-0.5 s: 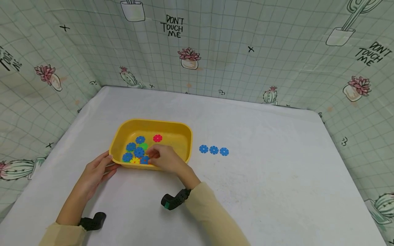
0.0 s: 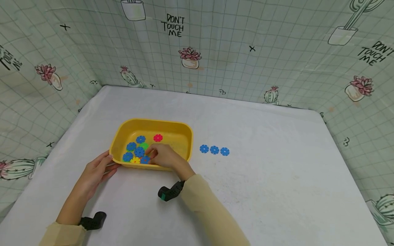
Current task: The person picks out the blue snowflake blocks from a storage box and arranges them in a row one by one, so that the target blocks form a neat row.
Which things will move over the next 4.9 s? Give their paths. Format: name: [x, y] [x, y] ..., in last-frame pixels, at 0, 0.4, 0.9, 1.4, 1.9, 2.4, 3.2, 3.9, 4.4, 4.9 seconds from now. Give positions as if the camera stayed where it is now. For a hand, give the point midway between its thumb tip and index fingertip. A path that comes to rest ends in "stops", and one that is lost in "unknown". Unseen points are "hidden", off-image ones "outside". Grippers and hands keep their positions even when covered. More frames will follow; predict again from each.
blue snowflake block: [145, 160] [145, 160] [145, 160] [145, 160] [147, 160] [149, 158] [181, 152] [216, 150] [235, 150] [238, 152]
right hand: [149, 158] [149, 159] [148, 160] [149, 160] [153, 159] [153, 156] [187, 151] [220, 150] [238, 151] [241, 152]

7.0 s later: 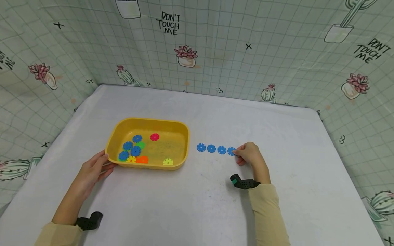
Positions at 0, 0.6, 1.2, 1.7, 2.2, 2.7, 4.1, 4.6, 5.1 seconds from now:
right hand: [235, 152] [235, 152] [230, 142] [194, 142] [160, 147] [141, 151] [136, 153] [138, 153] [139, 152]

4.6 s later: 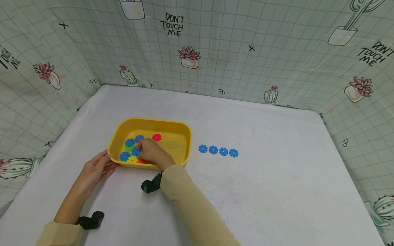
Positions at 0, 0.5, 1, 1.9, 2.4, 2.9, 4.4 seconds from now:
blue snowflake block: [136, 151] [136, 151] [137, 148] [166, 147] [200, 145] [227, 146] [245, 154]
right hand: [140, 153] [141, 152] [140, 146] [172, 145] [205, 144] [231, 145] [249, 152]

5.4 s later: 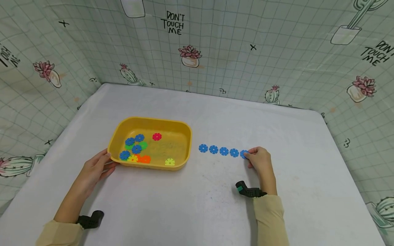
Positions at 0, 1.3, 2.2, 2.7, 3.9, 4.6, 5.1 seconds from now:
blue snowflake block: [139, 137] [139, 137] [139, 137] [139, 137] [139, 140] [135, 145] [134, 149]
right hand: [247, 153] [247, 149] [185, 147] [153, 147] [138, 140] [136, 147] [137, 151]

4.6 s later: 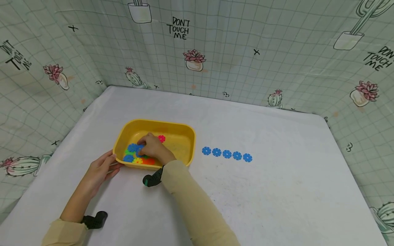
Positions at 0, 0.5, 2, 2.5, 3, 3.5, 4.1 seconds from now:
blue snowflake block: [140, 147] [138, 150] [149, 147] [168, 145] [199, 148] [228, 151] [251, 155]
right hand: [140, 148] [141, 153] [152, 145] [172, 143] [203, 145] [231, 148] [254, 152]

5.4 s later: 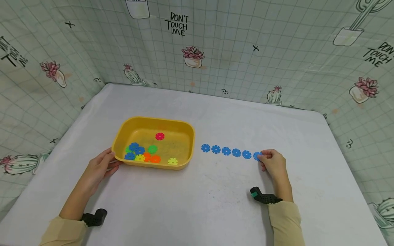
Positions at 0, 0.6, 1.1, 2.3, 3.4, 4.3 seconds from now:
right hand: [261, 154] [259, 154] [259, 155] [248, 145] [170, 149] [132, 151]

